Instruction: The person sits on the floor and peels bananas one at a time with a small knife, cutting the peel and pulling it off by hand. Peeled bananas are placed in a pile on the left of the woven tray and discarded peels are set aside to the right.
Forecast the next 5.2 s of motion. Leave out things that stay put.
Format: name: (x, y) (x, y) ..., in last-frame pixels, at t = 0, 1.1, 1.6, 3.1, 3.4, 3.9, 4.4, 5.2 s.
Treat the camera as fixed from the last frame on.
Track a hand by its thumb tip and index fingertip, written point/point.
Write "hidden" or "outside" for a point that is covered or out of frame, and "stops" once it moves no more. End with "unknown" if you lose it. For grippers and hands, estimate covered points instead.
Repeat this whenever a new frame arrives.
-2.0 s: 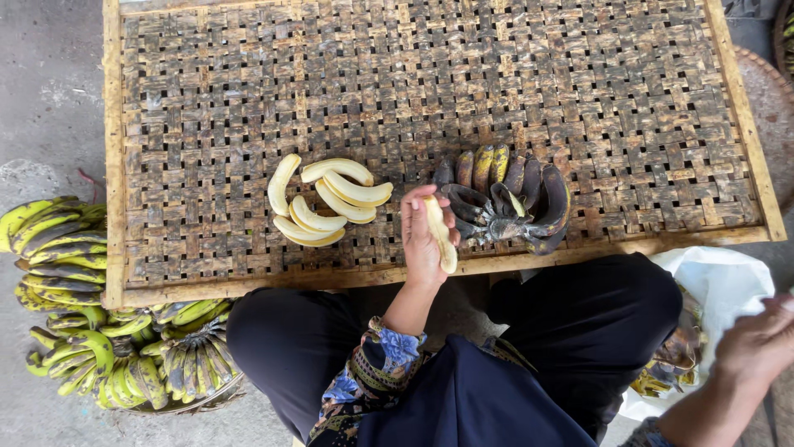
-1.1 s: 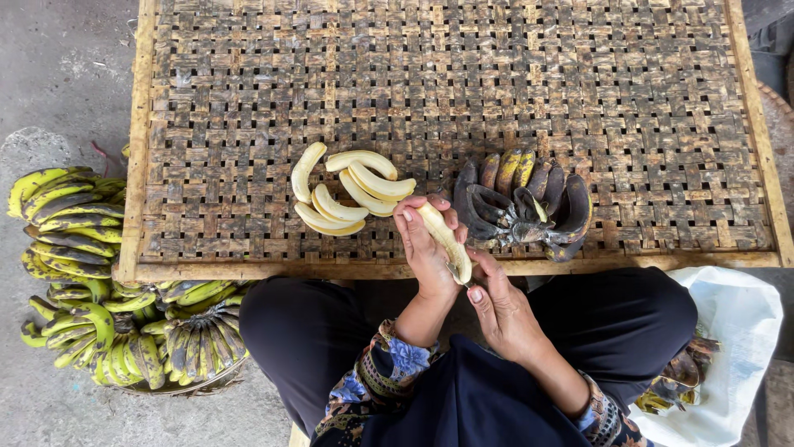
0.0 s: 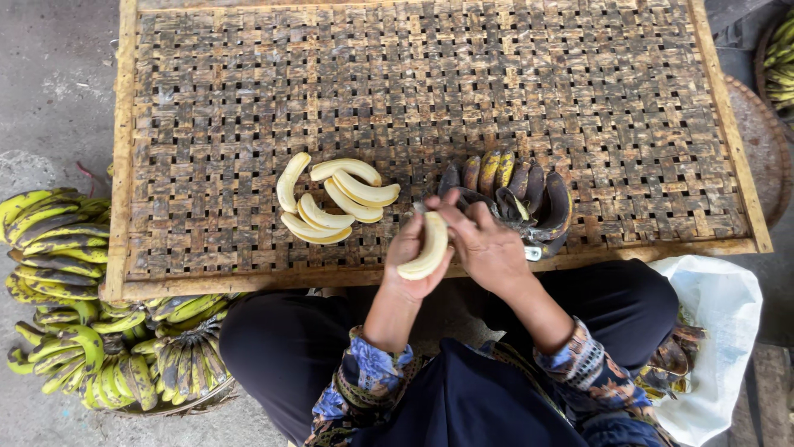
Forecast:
small knife with black handle: (478, 228) (595, 199) (546, 196) (619, 249) (530, 234) (508, 232) (516, 222) (564, 235)
peeled banana: (432, 248) (326, 209) stops
small ripe banana: (558, 204) (565, 198) hidden (558, 268) (500, 221) (493, 229) (502, 228) (517, 247)
left hand: (416, 205)/(436, 205) (520, 248)/(534, 235) (521, 249)/(539, 235) (546, 254)/(563, 234) (509, 229)/(504, 204) (495, 232)/(492, 202) (500, 236)/(500, 211) (509, 252)/(508, 226)
right hand: (453, 232)/(443, 205) (543, 212)/(573, 188) (531, 198)/(556, 176) (588, 258)/(572, 235) (531, 250)/(534, 211) (512, 244)/(524, 204) (519, 234)/(530, 215) (596, 215)/(562, 219)

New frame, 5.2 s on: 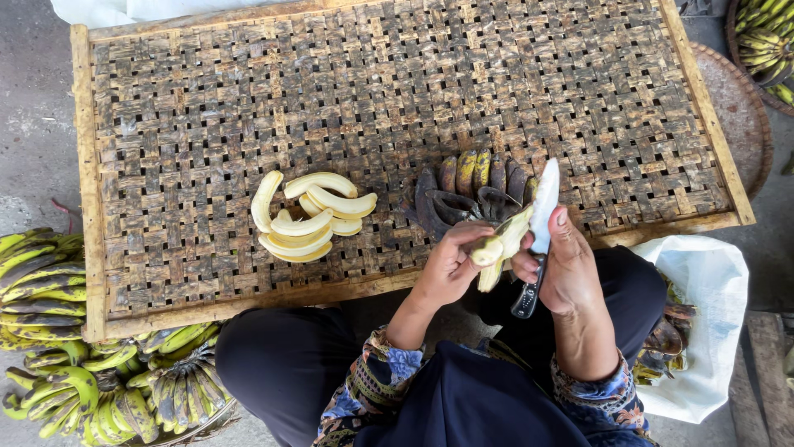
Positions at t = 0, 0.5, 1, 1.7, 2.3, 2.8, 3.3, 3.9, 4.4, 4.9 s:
small knife with black handle: (538, 236) (684, 274) (755, 335) (487, 254) (545, 250) (748, 340) (604, 320) (435, 296) (443, 289) (454, 260)
small ripe banana: (494, 251) (373, 199) (419, 217) (461, 238) (457, 233) (423, 237) (423, 239) (407, 246) (416, 253) (445, 260)
long strip of banana peel: (516, 227) (642, 238) (691, 325) stops
left hand: (487, 256)/(483, 231) (360, 199)/(351, 175) (400, 205)/(417, 196) (438, 225)/(464, 227) (484, 263)/(473, 209) (409, 219)/(428, 191) (388, 218)/(402, 190) (359, 234)/(368, 217) (365, 233)/(378, 218) (406, 223)/(424, 218)
right hand: (568, 213)/(536, 219) (740, 272)/(669, 283) (793, 318)/(744, 318) (474, 263)/(484, 243) (515, 241)/(508, 242) (792, 281)/(772, 283) unknown

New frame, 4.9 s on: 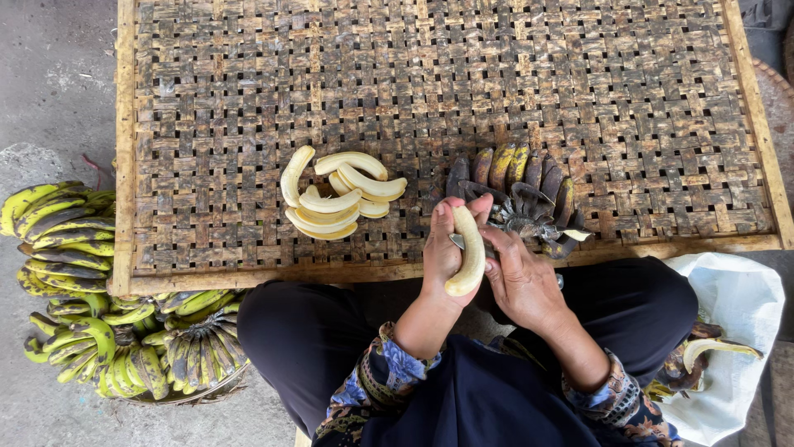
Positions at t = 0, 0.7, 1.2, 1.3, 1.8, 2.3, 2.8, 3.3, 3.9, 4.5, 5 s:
small knife with black handle: (486, 252) (525, 214) (587, 205) (632, 180) (585, 199) (624, 163) (655, 169) (724, 157) (640, 149) (616, 139) (618, 140)
bunch of dark overripe bananas: (514, 194) (514, 194) (514, 194) (514, 194) (515, 194) (537, 176) (550, 173) (570, 155) (571, 160) (559, 168) (549, 184)
small ripe banana: (471, 252) (471, 252) (301, 164) (302, 160) (316, 177) stops
left hand: (439, 209)/(458, 207) (456, 205)/(478, 201) (323, 153)/(309, 142) (318, 147)/(299, 135) (536, 230)/(572, 208) (567, 194)/(588, 180) (588, 193)/(593, 170) (616, 126)/(598, 122) (593, 137)/(580, 121) (606, 128)/(582, 101) (565, 153)/(576, 116)
right hand: (483, 260)/(487, 227) (514, 237)/(523, 199) (568, 197)/(582, 180) (604, 173)/(609, 169) (563, 192)/(591, 184) (592, 162)/(615, 144) (639, 151)/(654, 138) (686, 140)/(697, 115) (580, 169)/(618, 150) (576, 151)/(608, 128) (599, 130)/(614, 131)

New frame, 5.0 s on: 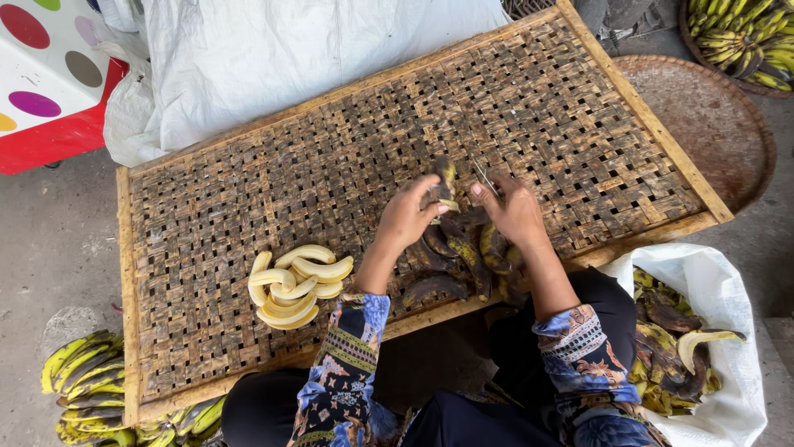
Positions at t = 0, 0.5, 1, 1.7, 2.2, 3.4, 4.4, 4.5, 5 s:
small knife with black handle: (488, 181) (487, 187) (491, 188) (443, 221) (477, 194) (685, 316) (714, 309) (724, 297) (515, 224)
bunch of dark overripe bananas: (457, 230) (460, 233) (461, 220) (419, 194) (362, 183) hidden hidden hidden hidden
left hand: (452, 203)/(450, 173) (464, 210)/(470, 183) (447, 187)/(445, 158) (396, 166)/(386, 158) (348, 170)/(333, 159) (438, 344)/(420, 345) (439, 356)/(428, 346) (445, 359)/(436, 341) (443, 293)/(431, 270)
right hand: (464, 180)/(487, 174) (459, 193)/(462, 187) (472, 193)/(499, 206) (431, 231)/(445, 211) (446, 188)/(465, 179) (649, 302)/(682, 302) (685, 292)/(706, 296) (692, 285)/(711, 284) (529, 238)/(521, 201)

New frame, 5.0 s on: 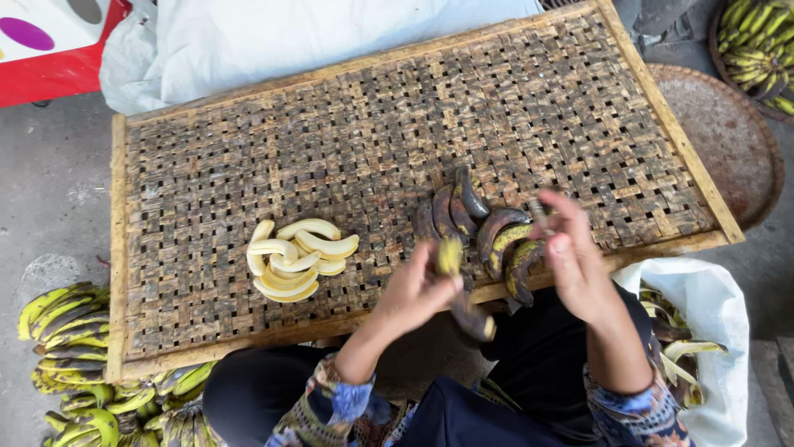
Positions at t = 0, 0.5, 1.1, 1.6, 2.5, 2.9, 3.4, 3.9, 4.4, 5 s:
small knife with black handle: (541, 221) (445, 243) (440, 231) (476, 236) (756, 327) (468, 264) (487, 261) (507, 249) (717, 291) (722, 348)
brown-yellow ripe banana: (459, 288) (437, 247) (439, 241) (439, 249) (442, 256) (447, 252) (453, 266) (446, 269) (434, 255) (408, 258)
wide banana peel: hidden hidden hidden hidden hidden hidden hidden (458, 248) (630, 261) (638, 351)
left hand: (455, 283)/(444, 258) (441, 242)/(431, 220) (441, 245)/(425, 217) (449, 249)/(434, 227) (415, 240)/(437, 225) (436, 258)/(449, 234) (438, 253)/(455, 242) (414, 255)/(426, 236) (413, 233)/(428, 219) (378, 230)/(392, 214)
right hand: (556, 237)/(550, 198) (451, 253)/(449, 213) (447, 241)/(453, 215) (481, 220)/(471, 232) (765, 319)/(769, 320) (455, 270)/(469, 248) (465, 254)/(469, 251) (480, 245)/(475, 247) (694, 271)/(676, 259) (766, 305)/(739, 294)

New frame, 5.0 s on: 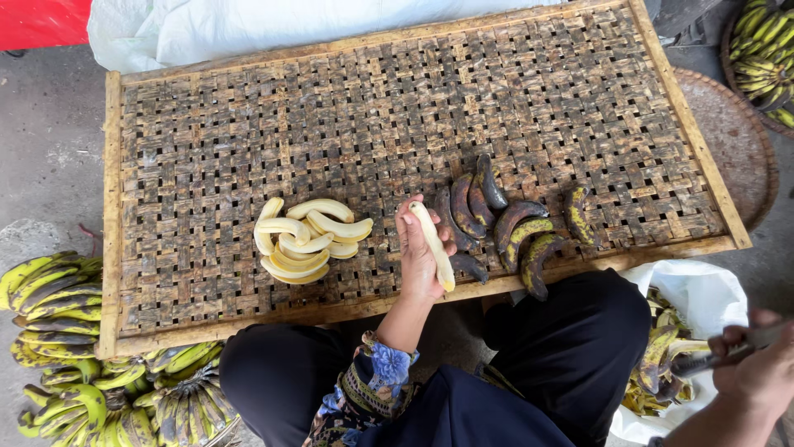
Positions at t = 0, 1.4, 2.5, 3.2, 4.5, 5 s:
small knife with black handle: (738, 350) (443, 276) (649, 224) (721, 323) (459, 270) (506, 241)
brown-yellow ripe banana: (434, 246) (428, 254) (381, 237) (309, 211) stops
blackened banana: (469, 264) (469, 264) (469, 264) (469, 264) (436, 247) (452, 266)
left hand: (406, 216)/(418, 199) (387, 224)/(402, 209) (359, 186)/(370, 182) (440, 235)/(442, 208) (426, 221)/(424, 220) (460, 242)/(475, 228)
right hand: (788, 312)/(758, 299) (443, 287)/(444, 254) (673, 191)/(670, 179) (722, 304)/(738, 304) (461, 281)/(477, 251) (523, 259)/(523, 241)

